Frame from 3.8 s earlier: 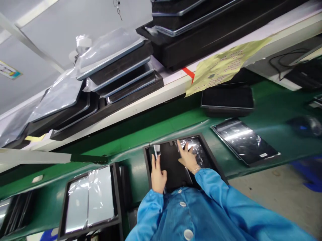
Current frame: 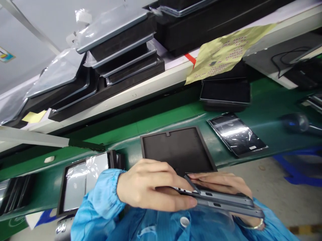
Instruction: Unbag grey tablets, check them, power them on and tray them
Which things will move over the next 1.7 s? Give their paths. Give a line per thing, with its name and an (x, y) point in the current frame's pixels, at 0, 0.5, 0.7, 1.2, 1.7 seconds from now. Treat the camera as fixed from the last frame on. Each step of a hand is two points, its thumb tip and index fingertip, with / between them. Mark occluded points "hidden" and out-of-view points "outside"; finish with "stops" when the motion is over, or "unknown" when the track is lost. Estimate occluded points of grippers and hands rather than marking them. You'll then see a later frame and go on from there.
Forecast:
grey tablet in clear film: (214, 195) (197, 191) (201, 191) (208, 196) (206, 197)
grey tablet in clear film: (219, 207) (204, 204) (211, 211) (219, 218) (217, 220)
left hand: (186, 201)/(193, 205) (180, 223)/(188, 201) (171, 212)/(188, 206) (178, 214)/(186, 219) (184, 215)/(182, 218)
right hand: (213, 193)/(198, 182) (208, 197)/(193, 185) (219, 202)/(199, 185) (227, 205)/(201, 188) (205, 197)/(198, 189)

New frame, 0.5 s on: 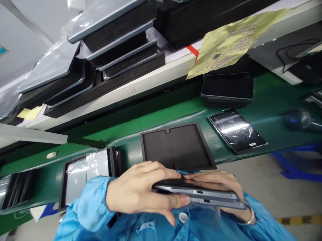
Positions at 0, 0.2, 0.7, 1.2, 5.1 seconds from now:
grey tablet in clear film: (197, 189) (202, 190) (208, 194) (206, 195) (176, 184)
grey tablet in clear film: (204, 202) (212, 211) (219, 217) (217, 218) (174, 199)
left hand: (179, 221)/(187, 199) (170, 212)/(188, 206) (177, 212)/(185, 218) (184, 214)/(181, 216) (139, 187)/(141, 177)
right hand: (208, 195)/(193, 183) (219, 200)/(199, 183) (228, 204)/(201, 186) (204, 194)/(198, 187) unknown

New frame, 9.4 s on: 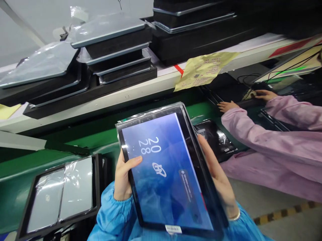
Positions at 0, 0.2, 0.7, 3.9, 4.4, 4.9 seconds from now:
grey tablet in clear film: (164, 173) (161, 163) (147, 158) hidden hidden hidden
left hand: (142, 155)/(135, 139) (149, 150)/(142, 138) (144, 150)/(139, 143) unknown

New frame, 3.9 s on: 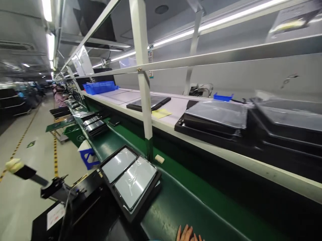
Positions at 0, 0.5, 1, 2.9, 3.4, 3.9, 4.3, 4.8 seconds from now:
small off-white block: (159, 159) (159, 159) (159, 159) hidden hidden (167, 165) (161, 158) (155, 171)

